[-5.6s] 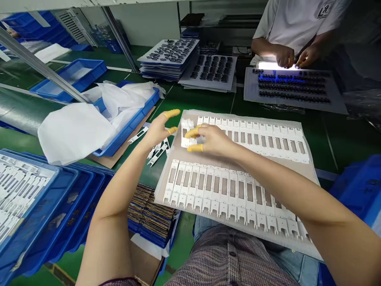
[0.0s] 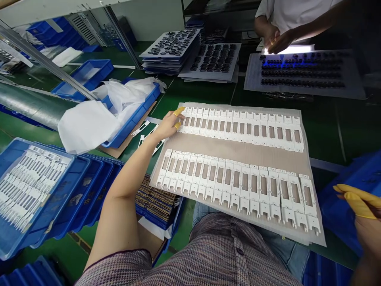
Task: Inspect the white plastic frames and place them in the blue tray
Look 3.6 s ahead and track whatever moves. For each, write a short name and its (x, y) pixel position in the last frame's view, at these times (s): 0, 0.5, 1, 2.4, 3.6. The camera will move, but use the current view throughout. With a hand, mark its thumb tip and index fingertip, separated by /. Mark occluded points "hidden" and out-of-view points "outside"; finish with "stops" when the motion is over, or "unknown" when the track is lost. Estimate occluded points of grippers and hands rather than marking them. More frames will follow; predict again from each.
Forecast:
left hand: (177, 126)/(185, 115) (181, 122)/(187, 108) (192, 118)/(196, 105) (227, 122)/(232, 111) (269, 129)/(273, 116)

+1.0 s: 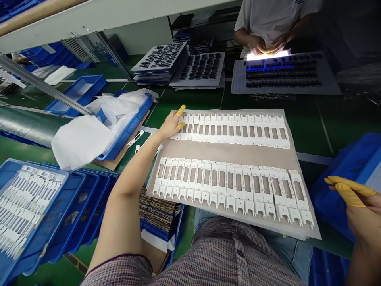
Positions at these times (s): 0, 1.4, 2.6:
left hand: (184, 124)/(187, 112) (216, 126)/(221, 115) (256, 129)/(258, 117)
right hand: (333, 182)/(332, 178) (336, 186)/(329, 180) (340, 192)/(328, 184)

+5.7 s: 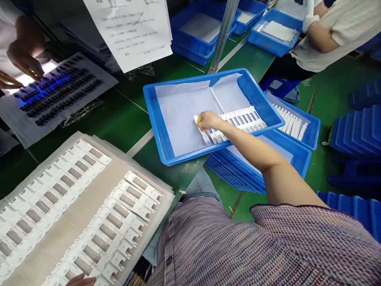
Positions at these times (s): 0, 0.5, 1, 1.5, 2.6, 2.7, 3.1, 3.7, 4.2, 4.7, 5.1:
pair of white plastic frames: (204, 130) (205, 132) (206, 131) (80, 241) (67, 283) (77, 269) outside (89, 194) (91, 186) (95, 184) (97, 186)
right hand: (199, 127)/(198, 127) (207, 129)/(206, 125) (205, 129)/(203, 126) (112, 224)/(112, 220) (76, 251)/(90, 212) (107, 259)/(97, 217) (66, 260)/(108, 230) (110, 179)/(111, 169) (131, 165)/(132, 160) (134, 167)/(136, 161) (131, 169)/(135, 163)

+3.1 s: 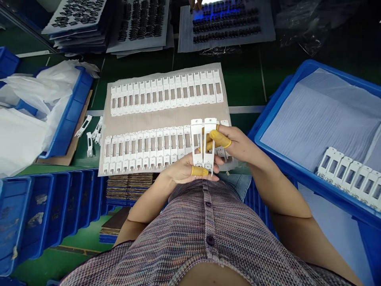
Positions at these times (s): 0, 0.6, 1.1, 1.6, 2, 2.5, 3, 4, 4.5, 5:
pair of white plastic frames: (204, 145) (209, 113) (210, 110) (208, 111) (210, 113) (211, 112) (206, 113) stops
left hand: (212, 173)/(219, 162) (191, 112)/(202, 102) (191, 115)/(205, 103) (196, 115)/(200, 111) (202, 118)/(204, 111) (203, 116)/(204, 110) (201, 116)/(203, 112) (198, 114)/(203, 113) (200, 111)/(203, 110) (198, 108)/(199, 105)
right hand: (207, 135)/(209, 143) (260, 116)/(250, 109) (270, 120)/(260, 117) (266, 124)/(258, 120) (266, 123)/(256, 121) (241, 85)/(228, 107) (207, 105)/(214, 112) (204, 117)/(210, 120) (276, 100)/(263, 110) (349, 170)/(348, 170)

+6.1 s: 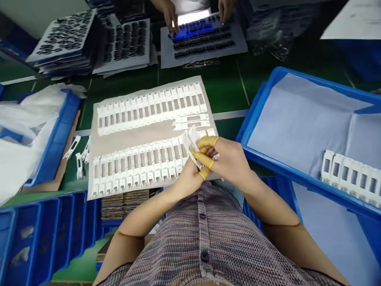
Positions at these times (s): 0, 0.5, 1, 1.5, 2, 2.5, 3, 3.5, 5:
pair of white plastic frames: (192, 146) (180, 159) (173, 156) (173, 156) (151, 131) (151, 131) (145, 152) (139, 133) (153, 130)
left hand: (221, 169)/(218, 143) (191, 176)/(202, 167) (187, 174)/(194, 163) (181, 171)/(197, 158) (135, 133)/(146, 132) (132, 131)/(141, 122) (138, 140)/(154, 131) (148, 143)/(154, 142) (147, 128)/(149, 124)
right hand: (198, 156)/(197, 152) (180, 154)/(188, 146) (189, 130)/(187, 140) (174, 142)/(181, 141) (211, 129)/(206, 129) (198, 136)/(195, 134) (145, 168)/(161, 164) (142, 155)/(157, 154) (207, 138)/(216, 154)

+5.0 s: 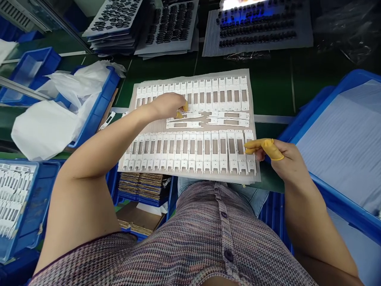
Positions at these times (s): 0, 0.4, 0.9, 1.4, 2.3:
pair of white plastic frames: outside outside outside outside (218, 152)
left hand: (181, 117)/(183, 114) (182, 121)/(182, 122) (183, 123)/(182, 129) (184, 118)/(190, 124) (226, 177)/(237, 160)
right hand: (259, 140)/(259, 160) (268, 145)/(265, 162) outside outside (219, 144)/(223, 144)

